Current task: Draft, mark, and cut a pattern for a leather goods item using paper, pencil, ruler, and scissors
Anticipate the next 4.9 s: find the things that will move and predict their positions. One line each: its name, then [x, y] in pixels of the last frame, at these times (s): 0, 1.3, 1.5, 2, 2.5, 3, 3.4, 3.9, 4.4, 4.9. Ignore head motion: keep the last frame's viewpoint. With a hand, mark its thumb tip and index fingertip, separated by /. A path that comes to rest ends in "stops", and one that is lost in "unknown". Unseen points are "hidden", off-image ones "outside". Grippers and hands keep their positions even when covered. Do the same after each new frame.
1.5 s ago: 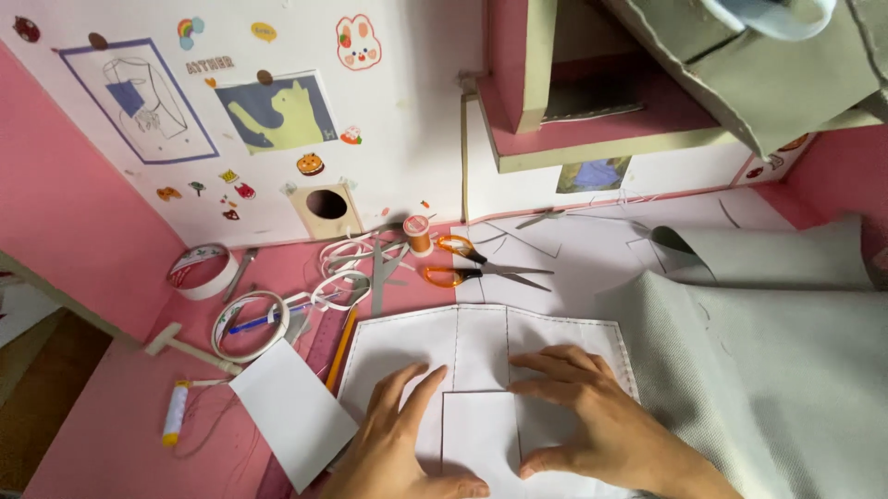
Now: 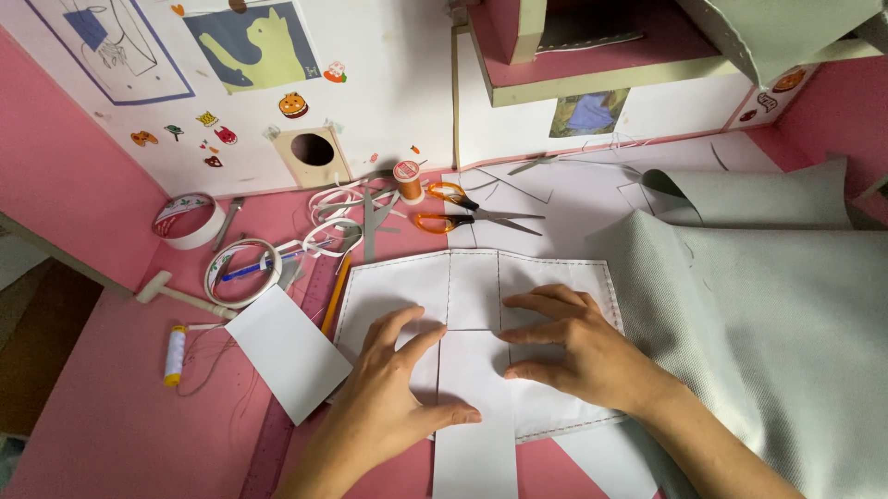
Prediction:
translucent pink ruler: [297, 367] [297, 367] [297, 367] [297, 367] [297, 367] [297, 367] outside outside [469, 462] [489, 424]
white paper strip: [475, 420] [475, 414] [475, 415] [475, 417] [476, 419] [472, 439] [476, 444] [479, 440] [497, 439] [478, 432]
left hand: [476, 423]/[445, 332] [471, 469]/[446, 333] [471, 469]/[447, 334] [465, 403]/[446, 338] [464, 405]/[448, 342] outside outside outside [479, 498]/[455, 433] [495, 491]/[509, 337]
right hand: [509, 380]/[497, 345] [514, 442]/[492, 367] [510, 435]/[493, 370] [500, 424]/[502, 372] [480, 477]/[448, 379] [487, 486]/[454, 402] [490, 490]/[458, 408] [491, 498]/[467, 377] outside/[479, 361] [503, 496]/[490, 315]

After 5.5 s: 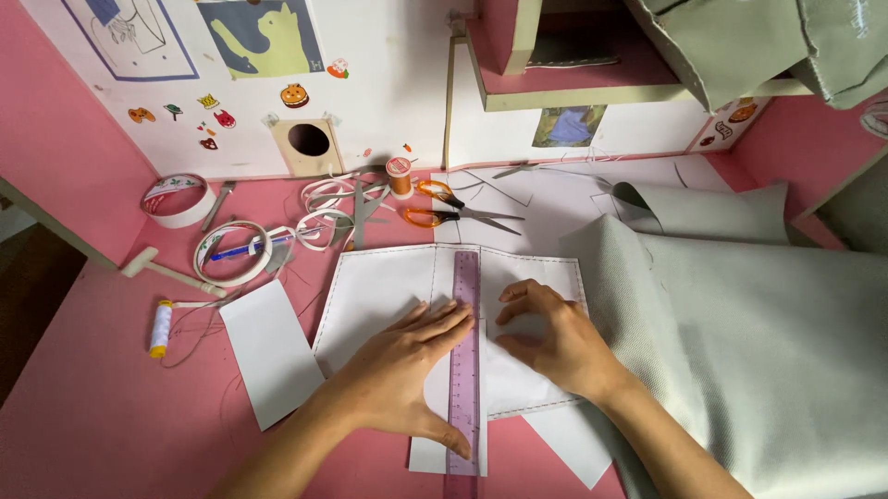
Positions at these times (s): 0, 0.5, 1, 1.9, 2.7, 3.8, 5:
translucent pink ruler: [463, 374] [463, 374] [462, 378] [465, 390] [464, 397] [465, 394] [464, 389]
left hand: [464, 461]/[473, 316] [466, 460]/[472, 317] [466, 460]/[473, 317] [462, 467]/[471, 323] [468, 478]/[469, 333] [460, 469]/[469, 324] [454, 443]/[471, 329]
right hand: [501, 344]/[504, 306] [490, 345]/[504, 318] [488, 339]/[493, 313] [499, 326]/[486, 330] [485, 335]/[488, 344] [473, 372]/[455, 372] [443, 469]/[468, 395]

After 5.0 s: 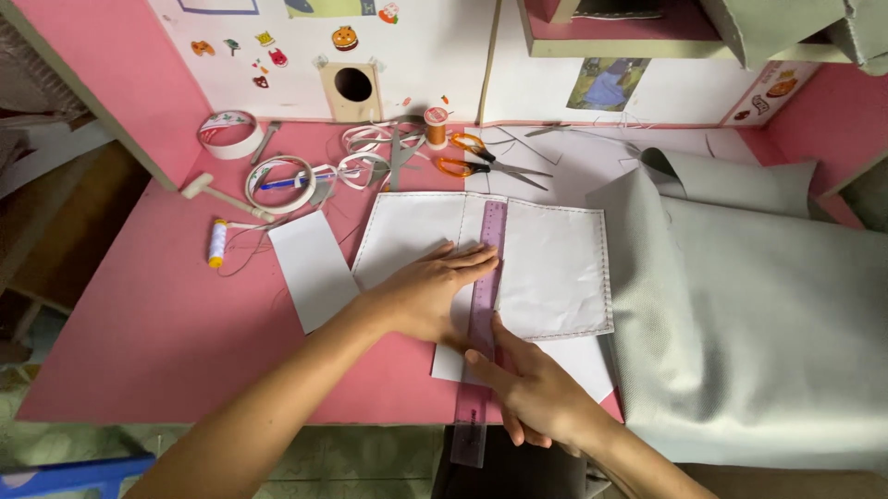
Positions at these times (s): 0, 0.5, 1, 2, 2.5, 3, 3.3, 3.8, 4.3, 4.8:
translucent pink ruler: [481, 322] [480, 322] [481, 326] [468, 321] [392, 325] [361, 304] [364, 302] [370, 295] [413, 356] [411, 258]
white paper strip: [466, 316] [466, 322] [469, 323] [469, 325] [471, 328] [507, 319] [529, 301] [496, 314] stops
large paper pattern with dashed border: [486, 265] [486, 265] [486, 265] [486, 265] [486, 265] [486, 265] [486, 265] [486, 265] [488, 258] [521, 316]
left hand: [474, 352]/[496, 259] [476, 362]/[497, 259] [482, 374]/[496, 260] [466, 375]/[482, 257] [418, 351]/[405, 275] [422, 309]/[425, 292] [386, 303]/[346, 261] [378, 320]/[343, 283] [434, 363]/[432, 355] [430, 260]/[431, 260]
right hand: [468, 358]/[490, 311] [476, 403]/[480, 329] [483, 442]/[500, 355] [498, 408]/[512, 362] [507, 376]/[488, 362] [555, 358]/[529, 349] [564, 346]/[551, 336] [530, 353]/[510, 344] [540, 209]/[541, 170] [609, 332]/[618, 308]

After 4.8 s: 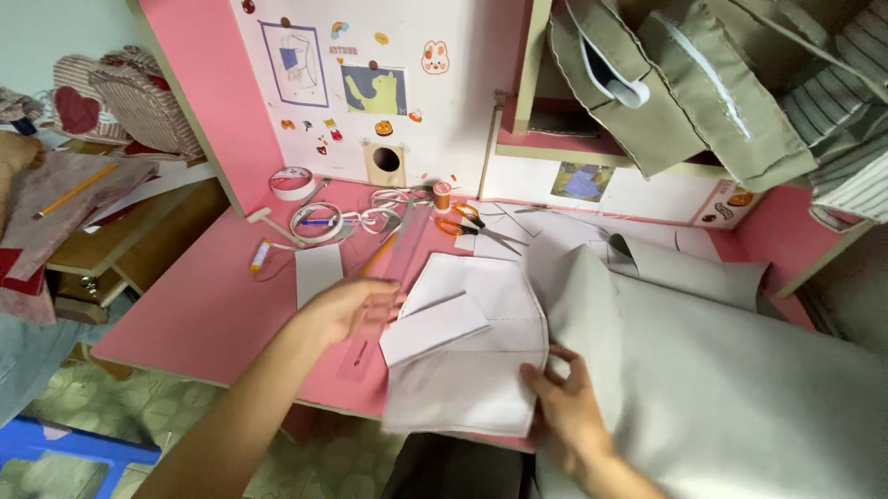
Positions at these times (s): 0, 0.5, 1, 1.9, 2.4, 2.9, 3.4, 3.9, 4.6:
translucent pink ruler: [387, 284] [325, 284] [338, 342] [378, 343] [383, 340] [376, 338] [364, 321] [358, 254] [359, 251]
white paper strip: [434, 327] [406, 321] [403, 332] stops
large paper pattern with dashed border: [468, 347] [413, 360] stops
left hand: [398, 286]/[404, 289] [334, 280]/[327, 289] [347, 329]/[346, 337] [398, 338]/[393, 343] [397, 349]/[393, 348] [392, 337]/[385, 344] [376, 321]/[379, 316] [352, 293]/[384, 273] [384, 321]/[366, 297]
right hand: [527, 364]/[542, 350] [433, 347]/[433, 319] [420, 342]/[428, 330] [428, 366]/[416, 355] [430, 366]/[417, 366] [440, 366]/[408, 376] [431, 364]/[399, 356] [437, 371]/[391, 351] [436, 371]/[391, 355]

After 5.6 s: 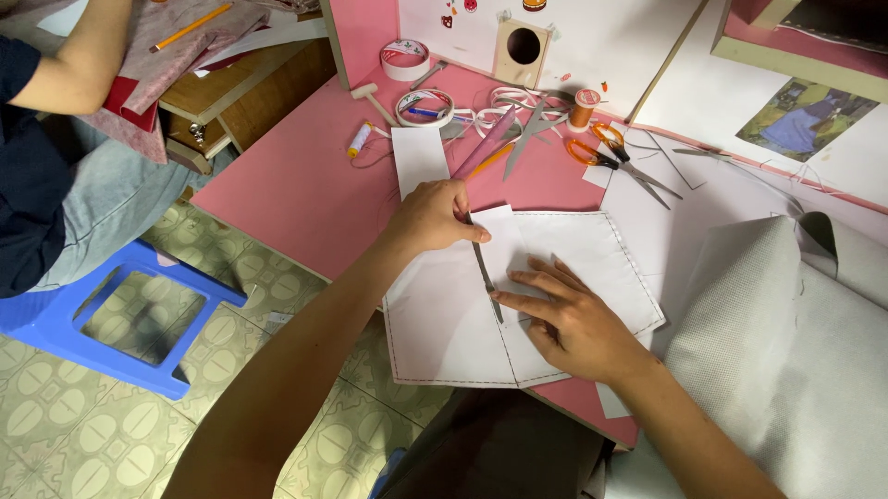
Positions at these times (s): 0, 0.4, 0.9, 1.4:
right hand: [539, 319]/[495, 298] [525, 332]/[497, 306] [502, 349]/[485, 300] [501, 353]/[491, 309]

